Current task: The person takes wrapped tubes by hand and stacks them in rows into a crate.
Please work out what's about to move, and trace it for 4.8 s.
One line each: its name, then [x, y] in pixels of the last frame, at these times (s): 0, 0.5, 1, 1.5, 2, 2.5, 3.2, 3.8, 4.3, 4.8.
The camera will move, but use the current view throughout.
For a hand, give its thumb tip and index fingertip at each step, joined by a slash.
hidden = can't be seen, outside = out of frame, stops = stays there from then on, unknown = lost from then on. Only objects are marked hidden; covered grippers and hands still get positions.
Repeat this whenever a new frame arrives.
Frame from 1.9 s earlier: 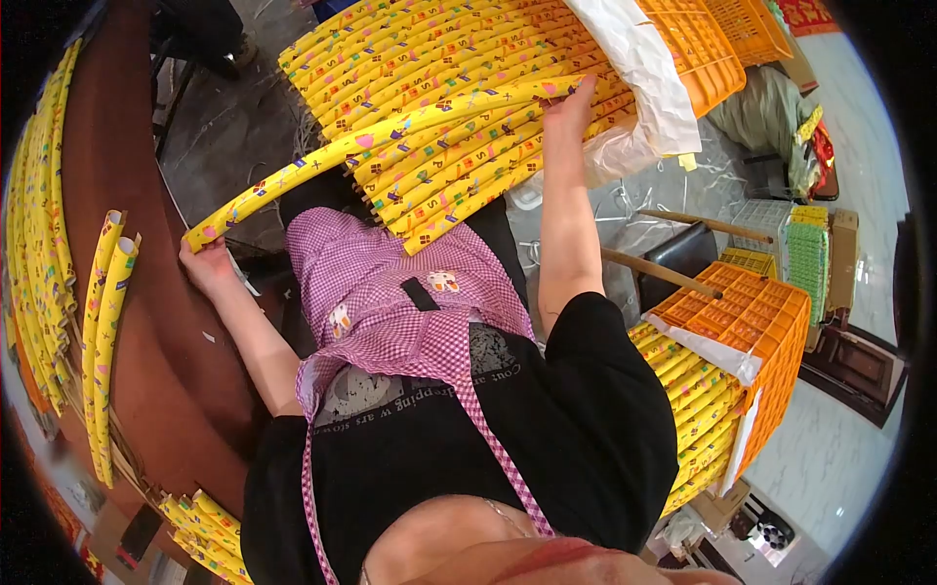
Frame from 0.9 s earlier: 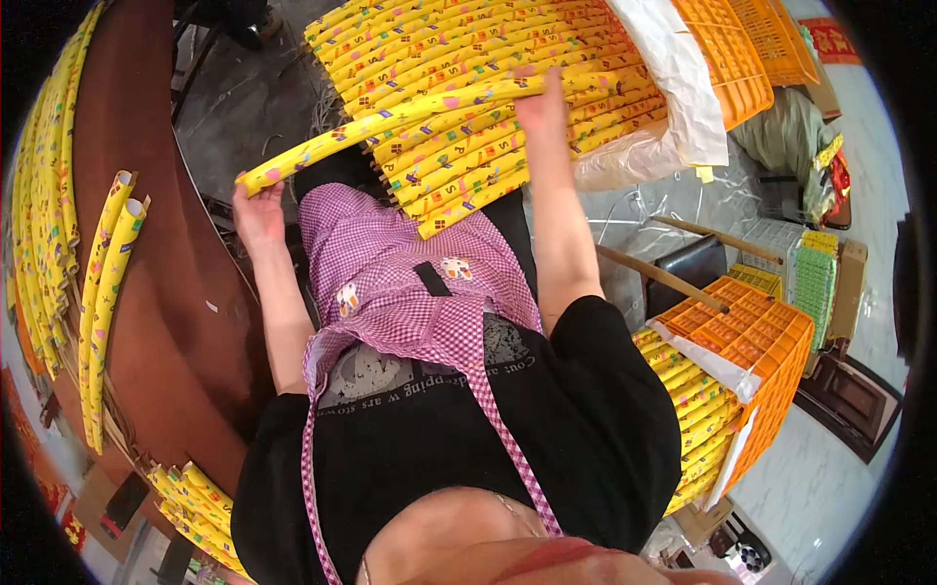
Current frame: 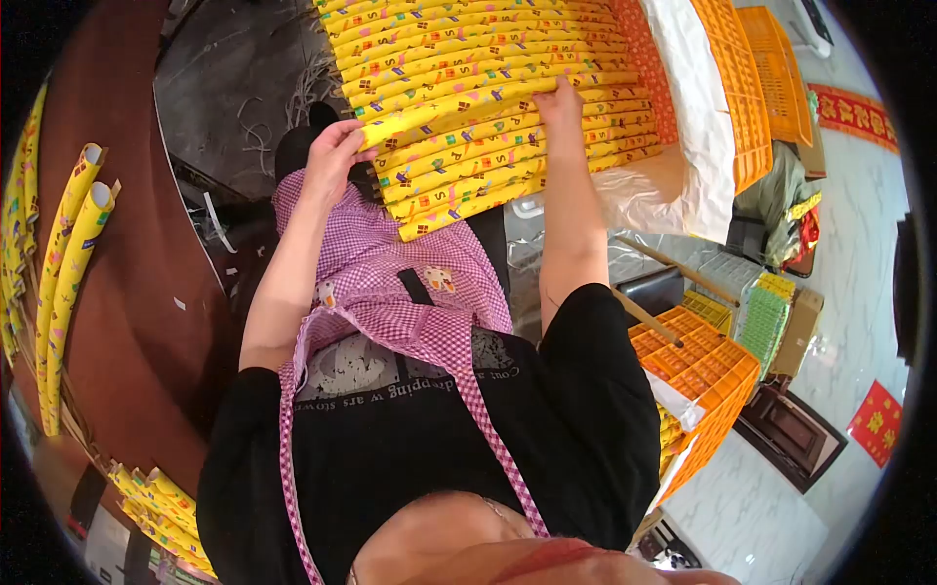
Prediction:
yellow patterned wrapped tube: hidden hidden hidden hidden hidden hidden outside [245, 20] [285, 50] [335, 76]
left hand: [358, 130]/[363, 124] [372, 122]/[370, 114] [371, 134]/[369, 120] [348, 154]/[340, 137] unknown
right hand: [559, 75]/[553, 70] [525, 90]/[524, 85] [493, 139]/[490, 130] [469, 150]/[461, 143] [492, 160]/[483, 152] [516, 169]/[508, 162] [509, 105]/[464, 93] [553, 134]/[534, 111] [553, 123]/[529, 96] [473, 100]/[460, 92]

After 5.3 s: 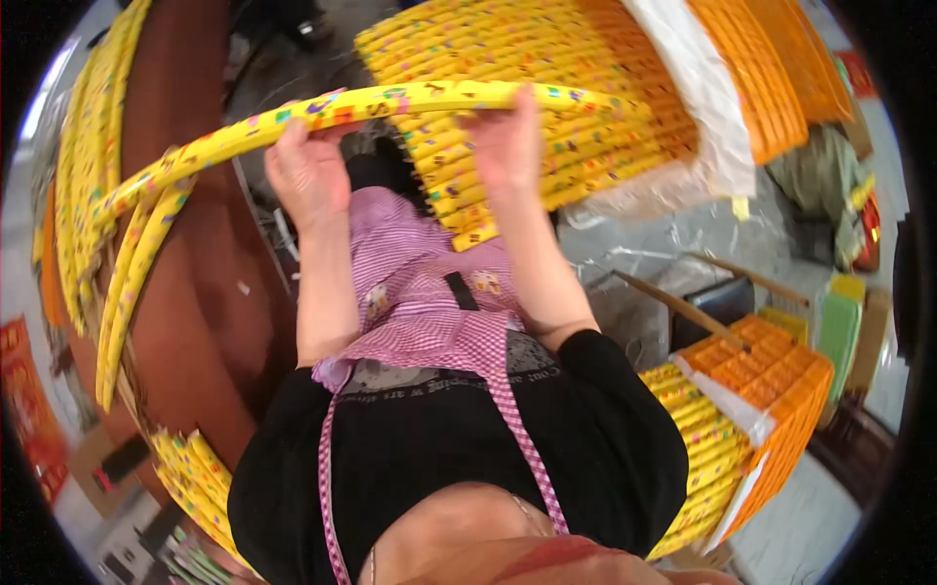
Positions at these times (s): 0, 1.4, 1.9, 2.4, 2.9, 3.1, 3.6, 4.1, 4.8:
yellow patterned wrapped tube: [366, 104] [374, 86] [395, 96] [404, 109] [431, 109] [430, 111] [439, 122] [456, 123] [486, 113]
left hand: [296, 118]/[301, 99] [191, 145]/[202, 133] [179, 162]/[169, 151] [185, 159]/[178, 155] [227, 152]/[221, 149] [233, 158]/[228, 154] [222, 179]/[227, 175] [241, 176]/[249, 172] [350, 164]/[357, 155]
right hand: [525, 90]/[497, 89] [590, 108]/[569, 95] [608, 119]/[588, 97] [616, 117]/[601, 92] [483, 98]/[475, 93] [497, 95]/[484, 92] [627, 104]/[617, 93] [638, 104]/[622, 90] [535, 80]/[527, 78]

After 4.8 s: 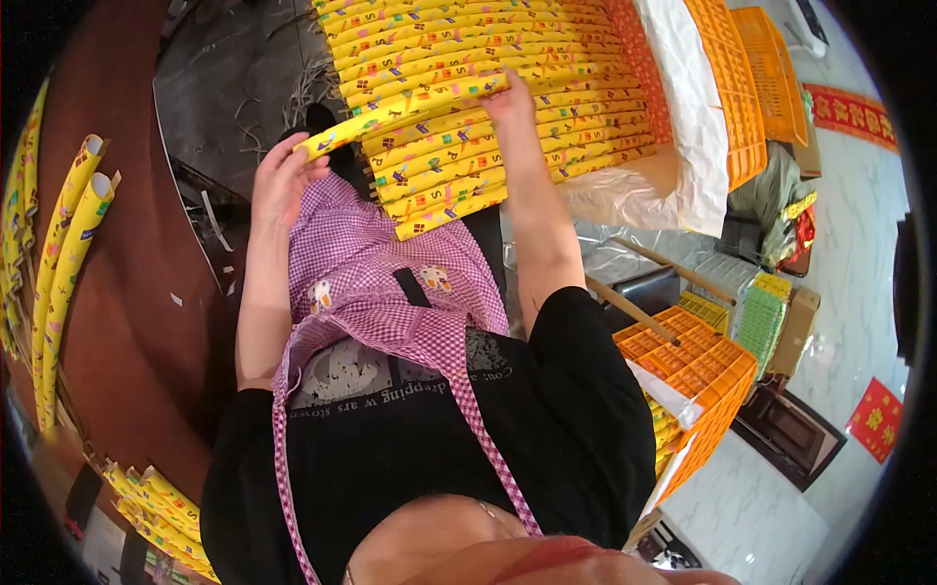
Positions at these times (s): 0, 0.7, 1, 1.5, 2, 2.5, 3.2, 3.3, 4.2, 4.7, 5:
yellow patterned wrapped tube: [447, 95] [460, 77] [466, 83] hidden hidden hidden hidden hidden hidden hidden hidden
yellow patterned wrapped tube: hidden hidden hidden hidden hidden hidden outside outside [224, 26] [253, 73] [287, 103]
left hand: [300, 148]/[307, 136] [362, 111]/[368, 91] [359, 116]/[373, 94] [365, 115]/[372, 103] outside unknown
right hand: [508, 70]/[499, 66] [538, 76]/[530, 77] [534, 111]/[526, 106] [504, 137]/[497, 131] [456, 140]/[449, 136] [487, 171]/[479, 166] [478, 113]/[466, 84] [488, 119]/[476, 96] [480, 166]/[486, 140] [542, 122]/[560, 103] [497, 124]/[485, 110]

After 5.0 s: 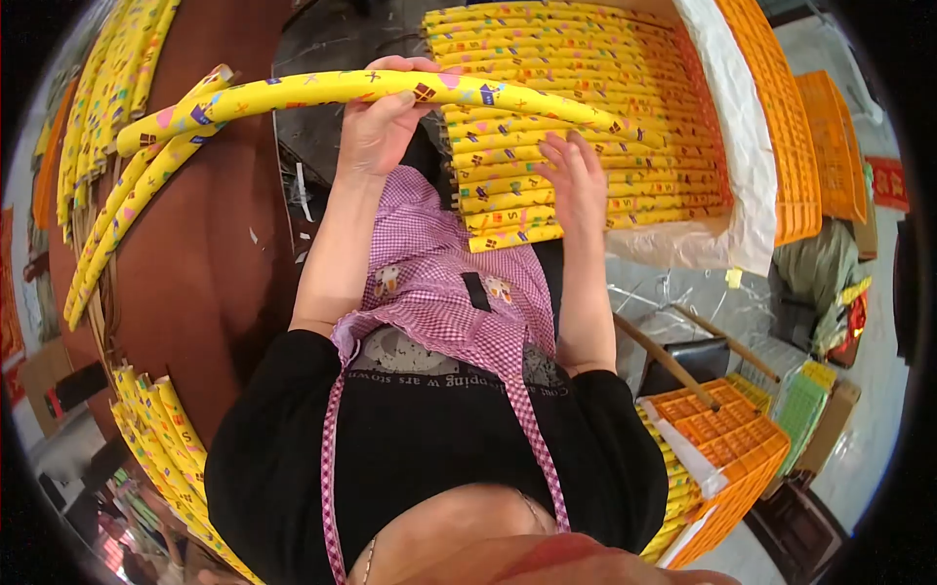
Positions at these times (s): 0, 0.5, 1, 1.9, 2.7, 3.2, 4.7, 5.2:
yellow patterned wrapped tube: [403, 86] [436, 103] [456, 108] [417, 100] [489, 118] [516, 126] [555, 104] hidden
left hand: [407, 93]/[408, 62] [402, 98]/[405, 76] [399, 99]/[400, 76] [447, 117]/[446, 93] [313, 88]/[326, 81] [334, 135]/[342, 131] [458, 110]/[458, 104] [454, 116]/[458, 110]
right hand: [573, 146]/[565, 135] [590, 134]/[577, 125] [616, 141]/[602, 130] [637, 163]/[618, 148] [657, 177]/[649, 157] [636, 129]/[627, 119] [583, 119]/[578, 114] [527, 180]/[520, 174]

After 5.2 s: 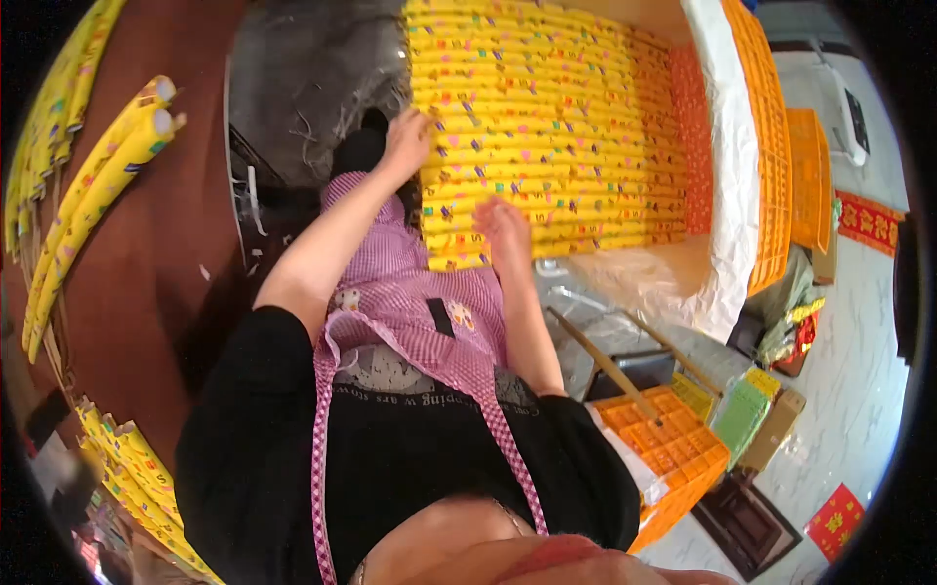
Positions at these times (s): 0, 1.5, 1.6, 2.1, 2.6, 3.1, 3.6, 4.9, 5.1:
yellow patterned wrapped tube: hidden hidden hidden hidden outside [368, 71] [456, 111] [501, 131] [529, 148]
right hand: [498, 209]/[491, 200] [556, 265]/[551, 257] [554, 268]/[548, 261] [544, 229]/[538, 215] [577, 201]/[600, 156] [625, 201]/[658, 190] [557, 203]/[562, 165] [641, 210]/[632, 187] [630, 194]/[618, 172]

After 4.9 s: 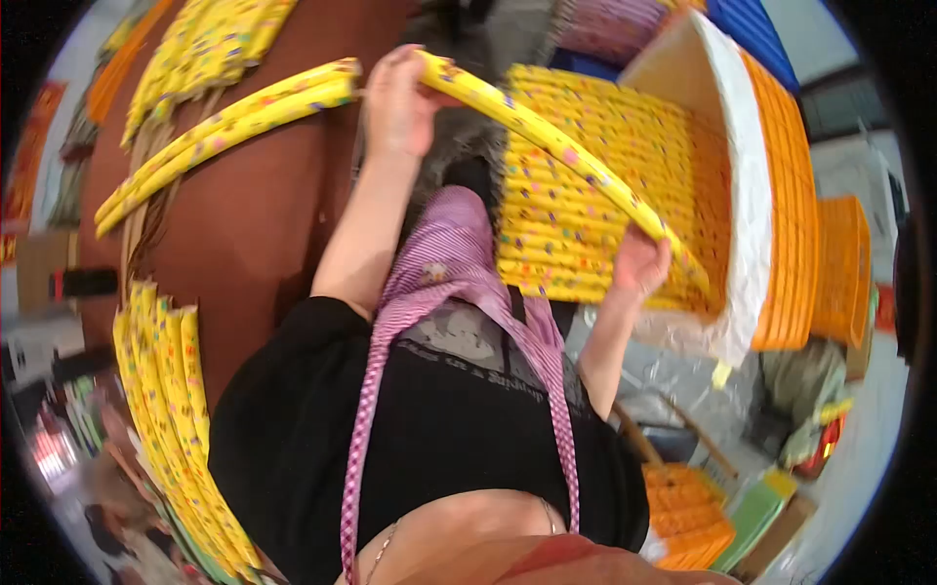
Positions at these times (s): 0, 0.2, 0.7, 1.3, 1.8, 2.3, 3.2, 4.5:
yellow patterned wrapped tube: [571, 155] [590, 183] [589, 179] [599, 165] [606, 167] [591, 163] hidden hidden
left hand: [417, 59]/[424, 51] [444, 102]/[449, 95] [442, 147]/[448, 143] [507, 150]/[513, 143] [519, 153]/[524, 147] [517, 156]/[525, 148] [487, 160]/[478, 143] outside
right hand: [668, 239]/[662, 222] [666, 239]/[659, 221] [652, 203]/[637, 191] [653, 172]/[649, 171] [649, 172]/[652, 178] [589, 174]/[594, 165] [524, 227]/[521, 220] [558, 233]/[556, 220]

